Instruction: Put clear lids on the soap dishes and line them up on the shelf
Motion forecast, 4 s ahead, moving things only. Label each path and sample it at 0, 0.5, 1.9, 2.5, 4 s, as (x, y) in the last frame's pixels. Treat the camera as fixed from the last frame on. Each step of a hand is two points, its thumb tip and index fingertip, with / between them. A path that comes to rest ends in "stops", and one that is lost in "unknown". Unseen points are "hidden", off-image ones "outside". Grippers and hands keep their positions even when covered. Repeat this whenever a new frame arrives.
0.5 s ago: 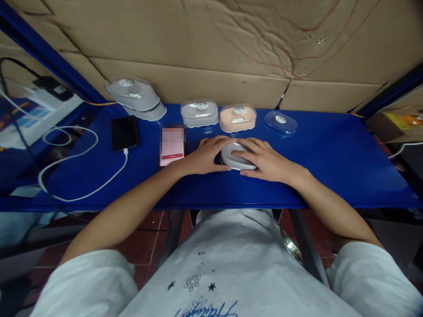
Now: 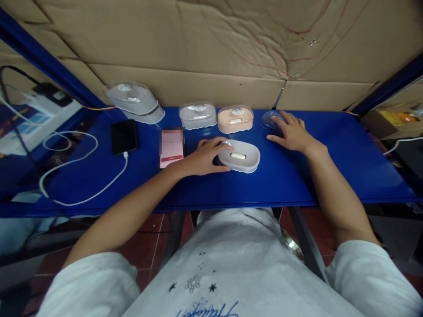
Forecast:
cream soap dish base: (239, 162) (238, 163) (256, 157) hidden (272, 116)
light grey soap dish tray: (239, 156) (237, 157) (256, 153) (274, 112) (272, 113)
clear lid with sticker: (276, 121) (267, 129) (256, 147) (274, 107) (273, 107)
peach soap dish: (235, 122) (235, 122) (235, 122) (238, 128) (236, 154)
left hand: (230, 170)/(234, 151) (230, 170)/(235, 150) (232, 164)/(234, 135) (235, 140)/(239, 126) (239, 164)/(240, 142)
right hand: (265, 136)/(266, 119) (264, 142)/(264, 127) (263, 163)/(252, 145) (260, 138)/(259, 115) (246, 150)/(234, 136)

